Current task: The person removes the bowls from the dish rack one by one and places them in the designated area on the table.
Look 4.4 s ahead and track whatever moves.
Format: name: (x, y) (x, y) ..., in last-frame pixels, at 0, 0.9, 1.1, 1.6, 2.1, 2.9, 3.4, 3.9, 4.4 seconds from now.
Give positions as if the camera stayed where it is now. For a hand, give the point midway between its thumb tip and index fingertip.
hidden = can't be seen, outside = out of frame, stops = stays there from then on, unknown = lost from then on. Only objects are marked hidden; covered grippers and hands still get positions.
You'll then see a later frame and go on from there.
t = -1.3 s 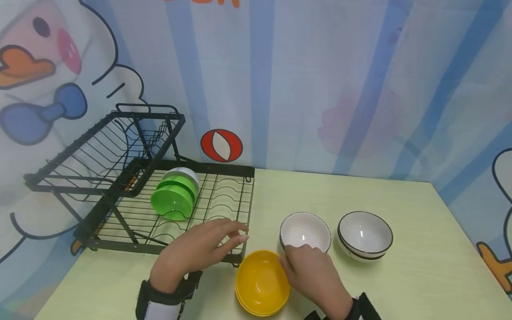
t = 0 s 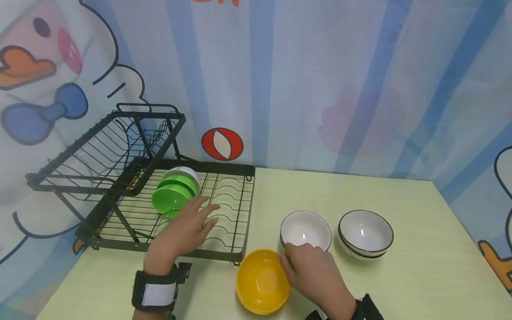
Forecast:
green plastic bowl: (172, 200) (172, 200) (172, 200) (174, 201) (177, 202) (176, 207) (176, 209) (177, 212) (180, 207)
left hand: (221, 210) (200, 203) (197, 202) (193, 202) (187, 203) (183, 207) (183, 209) (182, 212) (183, 207)

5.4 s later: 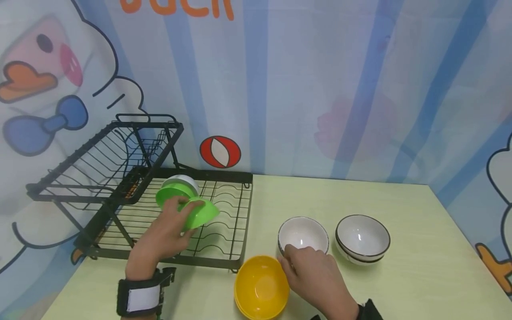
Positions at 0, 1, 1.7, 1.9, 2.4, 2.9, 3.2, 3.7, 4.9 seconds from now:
green plastic bowl: (199, 213) (215, 217) (229, 219) (235, 221) (249, 230) (259, 236) (262, 238) (266, 241) (290, 257)
left hand: (204, 213) (218, 216) (232, 220) (235, 222) (247, 230) (254, 238) (257, 239) (260, 241) (281, 252)
right hand: (281, 255) (281, 246) (280, 238) (280, 236) (278, 231) (282, 230) (284, 230) (288, 231) (305, 243)

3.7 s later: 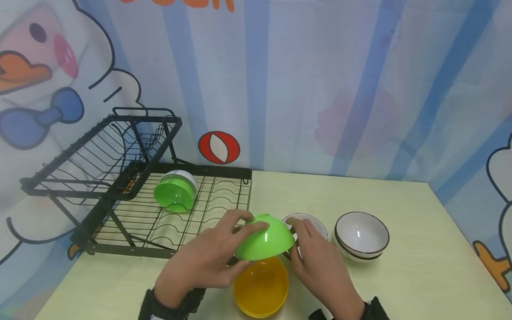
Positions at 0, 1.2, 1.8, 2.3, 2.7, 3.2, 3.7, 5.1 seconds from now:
green plastic bowl: (265, 238) (289, 255) (298, 269) (307, 275) (311, 279) (314, 279) (324, 281) (316, 289)
left hand: (259, 238) (280, 249) (282, 249) (275, 242) (271, 240) (267, 237) (263, 236) (258, 235)
right hand: (287, 228) (304, 240) (306, 239) (312, 244) (315, 248) (317, 250) (325, 257) (320, 272)

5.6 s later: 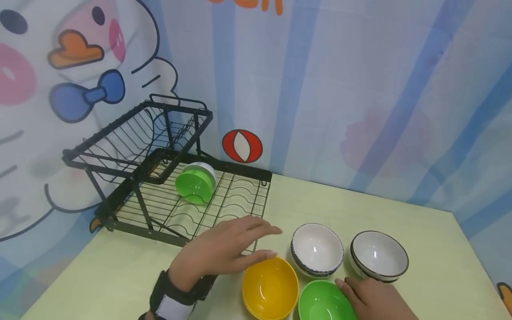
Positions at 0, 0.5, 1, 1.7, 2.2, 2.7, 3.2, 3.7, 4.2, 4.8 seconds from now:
left hand: (275, 239) (268, 230) (259, 221) (237, 207) (223, 198) (215, 194) (211, 187) (208, 185) stops
right hand: (335, 282) (334, 261) (321, 252) (324, 253) (322, 254) (325, 252) stops

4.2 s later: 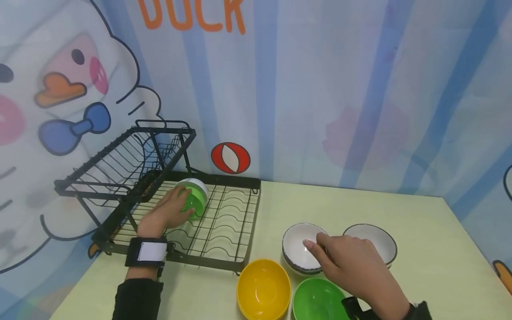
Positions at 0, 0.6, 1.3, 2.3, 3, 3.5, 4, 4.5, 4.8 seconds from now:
green plastic bowl: (190, 200) (191, 201) (192, 203) (191, 207) (192, 200) (198, 198) stops
left hand: (197, 195) (196, 195) (198, 196) (196, 206) (198, 200) (202, 197) stops
right hand: (311, 247) (311, 248) (311, 249) (311, 248) (315, 247) (320, 245) stops

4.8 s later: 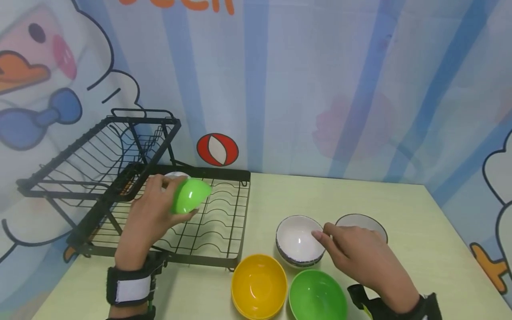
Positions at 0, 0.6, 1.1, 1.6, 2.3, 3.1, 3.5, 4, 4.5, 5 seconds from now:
green plastic bowl: (190, 196) (194, 202) (199, 203) (204, 204) (209, 204) (218, 204) (223, 206) (228, 208) (235, 212) (239, 214)
left hand: (195, 193) (198, 200) (202, 203) (205, 203) (208, 204) (215, 205) (219, 208) (222, 210) (227, 216) (231, 218)

